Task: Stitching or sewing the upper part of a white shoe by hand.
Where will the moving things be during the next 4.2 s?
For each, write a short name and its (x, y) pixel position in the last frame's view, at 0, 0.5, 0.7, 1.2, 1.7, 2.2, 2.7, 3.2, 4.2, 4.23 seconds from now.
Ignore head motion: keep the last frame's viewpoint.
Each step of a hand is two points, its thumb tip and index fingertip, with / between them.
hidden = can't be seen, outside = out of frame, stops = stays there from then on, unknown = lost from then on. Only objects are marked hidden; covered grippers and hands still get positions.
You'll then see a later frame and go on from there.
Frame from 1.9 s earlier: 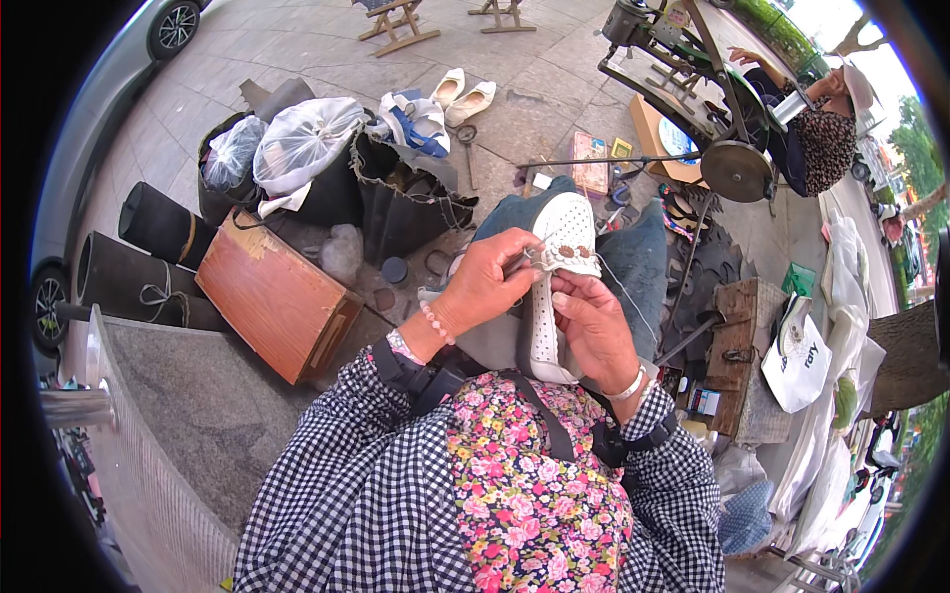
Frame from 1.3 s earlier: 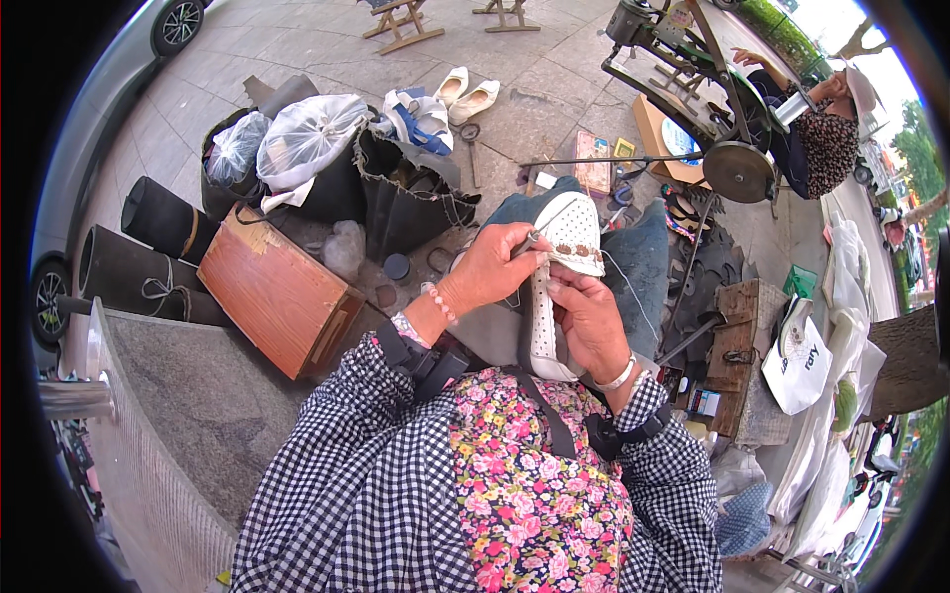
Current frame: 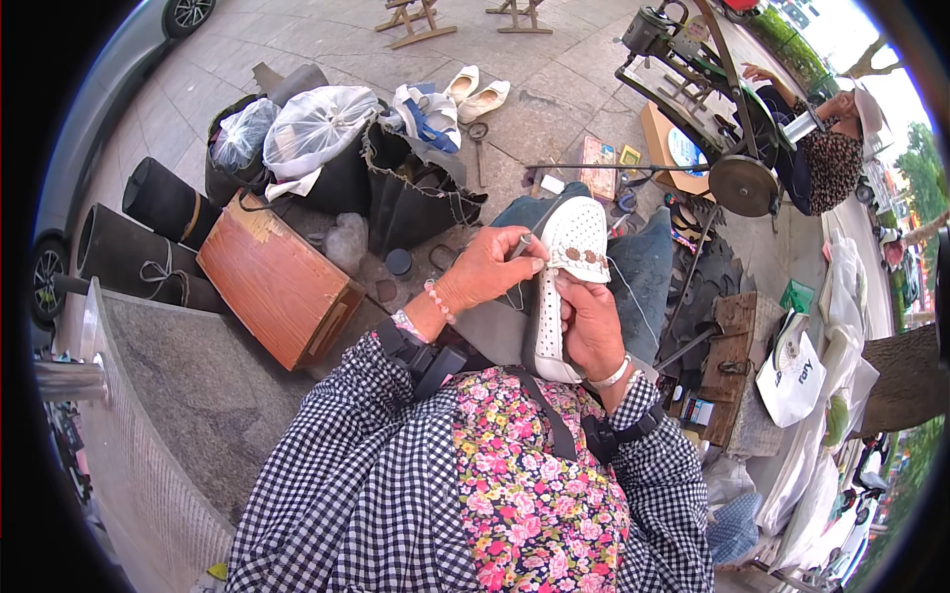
left hand: (543, 262)/(545, 260) (542, 260)/(548, 257) (545, 255)/(553, 250) (539, 259)/(548, 257) (542, 265)/(551, 265) (545, 270)/(554, 268) (533, 270)/(540, 267) (543, 268)/(543, 262) (560, 251)/(558, 250) (560, 251)/(558, 251)
right hand: (560, 280)/(556, 269) (562, 281)/(559, 265) (562, 280)/(559, 264) (563, 281)/(561, 266) (563, 280)/(562, 269) (568, 274)/(566, 267) (562, 272)/(561, 271) (568, 269)/(565, 267) (585, 267)/(567, 275) (586, 269)/(567, 277)

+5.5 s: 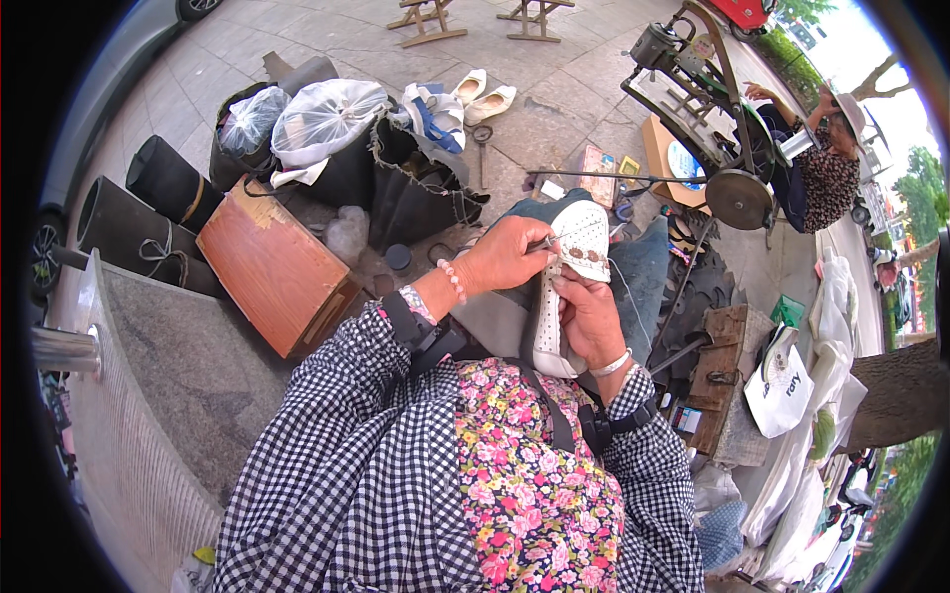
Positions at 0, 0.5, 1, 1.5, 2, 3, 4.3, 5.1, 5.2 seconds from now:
left hand: (552, 256)/(553, 254) (554, 252)/(554, 252) (555, 255)/(554, 254) (553, 259)/(555, 255) (548, 264)/(552, 260) (496, 270)/(515, 260) (491, 268)/(514, 259) (497, 275)/(512, 267) (499, 275)/(513, 265)

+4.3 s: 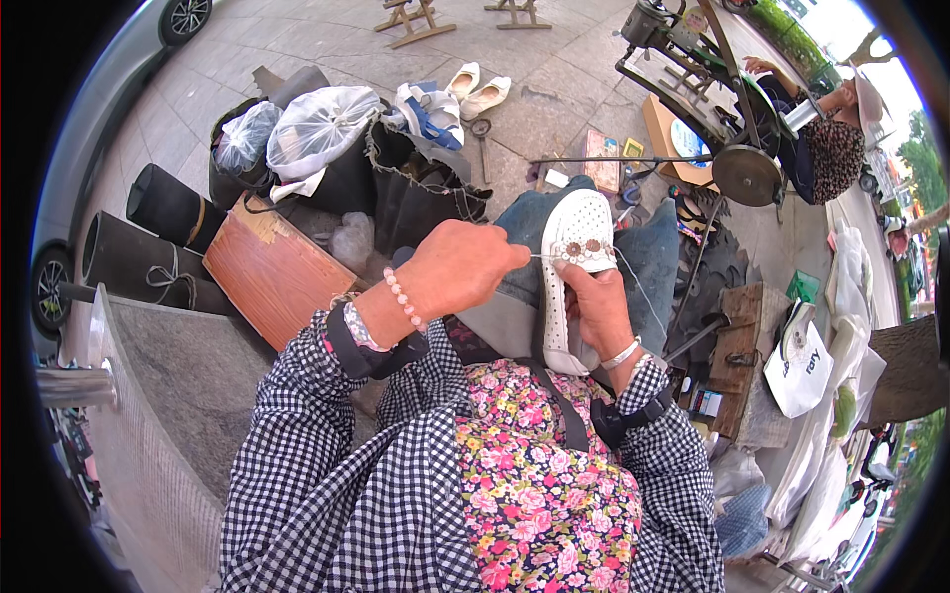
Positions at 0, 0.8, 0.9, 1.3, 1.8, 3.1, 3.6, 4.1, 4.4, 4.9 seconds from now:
white perforated shoe with flower ornaments: (576, 267) (575, 269) (574, 269) (572, 268) (566, 267) (570, 268) (556, 265) (564, 267) (579, 270) (576, 271)
metal stitching awl: hidden hidden hidden hidden hidden (518, 268) (492, 278) (511, 270) (478, 259) (491, 267)
white thread: (539, 256) (545, 260) (545, 260) hidden hidden (523, 258) (515, 258) (522, 261) (528, 255) (530, 256)
left hand: (495, 266)/(518, 255) (502, 272)/(517, 263) (504, 272)/(518, 261) (517, 273)/(525, 262) (510, 282)/(526, 261) (488, 285)/(507, 267) (489, 291)/(493, 277) (492, 279)/(514, 257) (486, 260)/(496, 265) (497, 266)/(508, 269)
right hand: (563, 262)/(561, 259) (559, 266)/(561, 251) (557, 266)/(561, 246) (554, 270)/(554, 252) (549, 269)/(550, 253) (551, 264)/(550, 247) (540, 265)/(539, 253) (546, 266)/(543, 255) (561, 266)/(564, 246) (566, 278)/(562, 270)

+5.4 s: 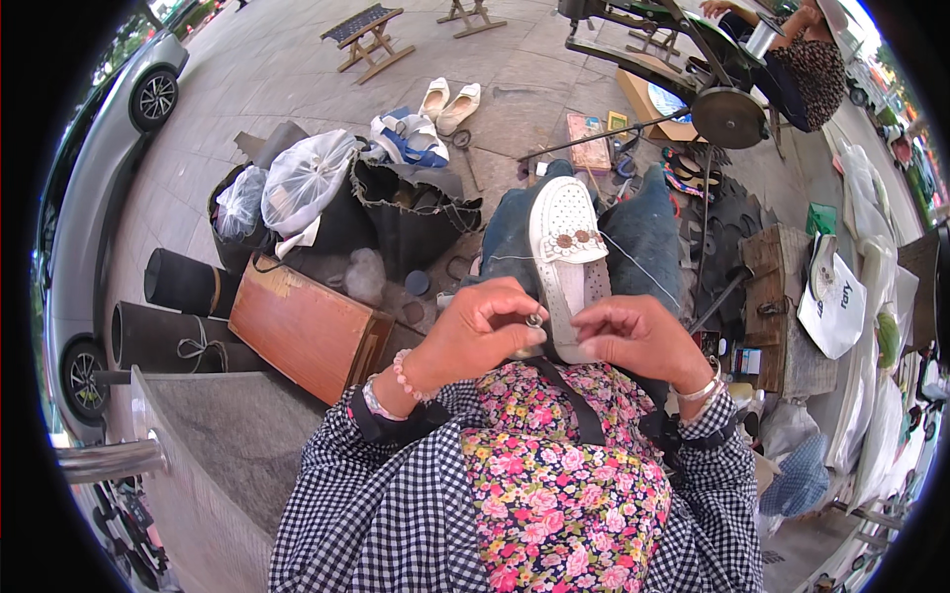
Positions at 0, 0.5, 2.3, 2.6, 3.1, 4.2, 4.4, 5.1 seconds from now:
white perforated shoe with flower ornaments: (568, 262) (568, 262) (491, 282) (506, 292) (479, 308) (509, 312) (563, 266) (579, 246)
metal stitching awl: (533, 319) (686, 324) (658, 252) stops
left hand: (535, 336)/(539, 320) (516, 296)/(501, 272) (436, 307)/(427, 266) (445, 315)/(429, 277) (430, 328)/(409, 298) (480, 362)/(474, 329) (536, 322)/(519, 302) (550, 321)/(529, 309)
right hand: (581, 347)/(571, 325) (680, 340)/(659, 340) (642, 354)/(640, 352) (650, 351)/(648, 350) (555, 266)/(544, 258) (594, 215)/(593, 212) (575, 229)/(568, 226) (555, 292)/(547, 288)

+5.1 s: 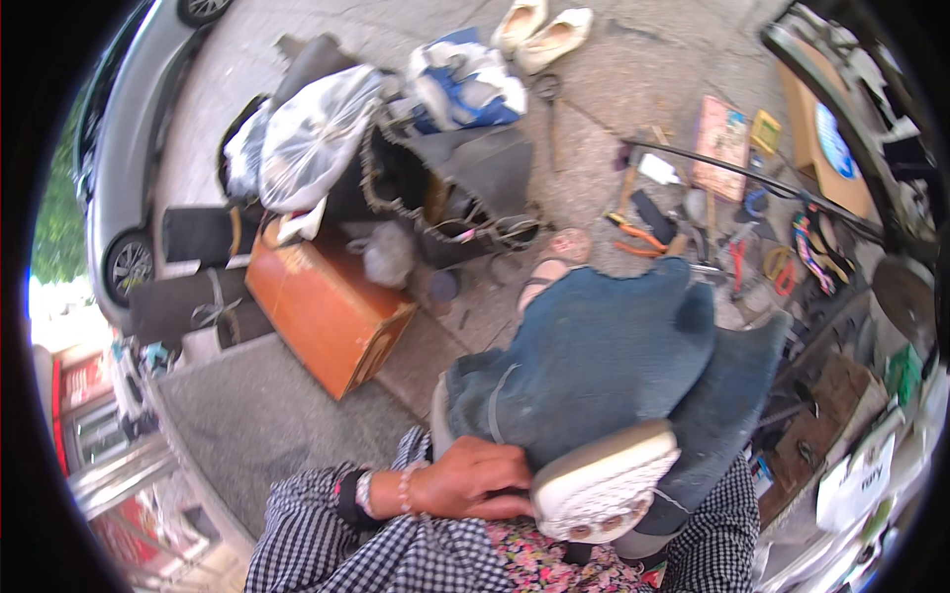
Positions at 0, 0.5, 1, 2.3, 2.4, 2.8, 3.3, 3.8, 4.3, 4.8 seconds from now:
white perforated shoe with flower ornaments: (601, 486) hidden hidden hidden hidden (549, 476) (560, 502) stops
scissors with red and yellow handles: (776, 271) (776, 271) (776, 271) (751, 286) (753, 290) (726, 353) (721, 533) (568, 576) (562, 574) (559, 570)
white thread: hidden hidden hidden hidden hidden hidden (533, 458) (532, 489) stops
right hand: (612, 333)/(606, 319) (644, 331)/(642, 314) (639, 275)/(639, 256) (731, 290)/(744, 292) (734, 294)/(754, 293) (712, 339)/(714, 328) (725, 561)/(731, 481) (588, 580)/(580, 529) (596, 577)/(576, 524) (580, 560)/(573, 521)

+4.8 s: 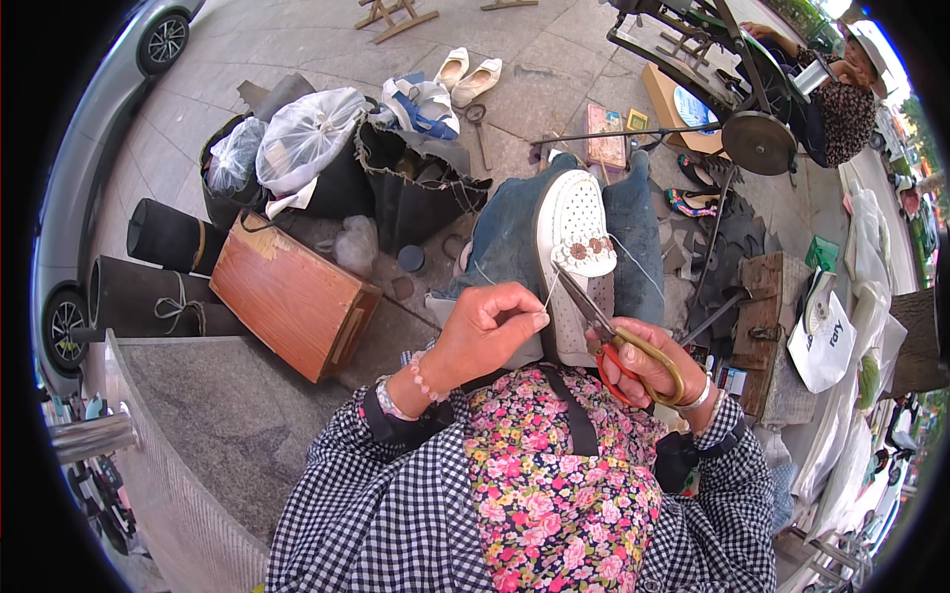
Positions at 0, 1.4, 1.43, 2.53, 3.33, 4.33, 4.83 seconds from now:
white perforated shoe with flower ornaments: (576, 262) (576, 262) (576, 262) (576, 262) (569, 261) (574, 314) (572, 320)
scissors with red and yellow handles: (612, 337) (657, 390) (661, 385) (664, 378) (663, 381) (686, 366) (705, 365)
left hand: (542, 321)/(539, 322) (260, 266)/(256, 268) (261, 265)/(256, 265) (342, 288)/(390, 54) (561, 177)/(555, 151) (503, 281)/(504, 260) (600, 269)/(576, 271)
right hand: (622, 346)/(594, 340) (675, 407)/(632, 376) (675, 404)/(632, 374) (684, 382)/(648, 358) (674, 391)/(639, 364) (668, 396)/(676, 340) (674, 402)/(699, 320)

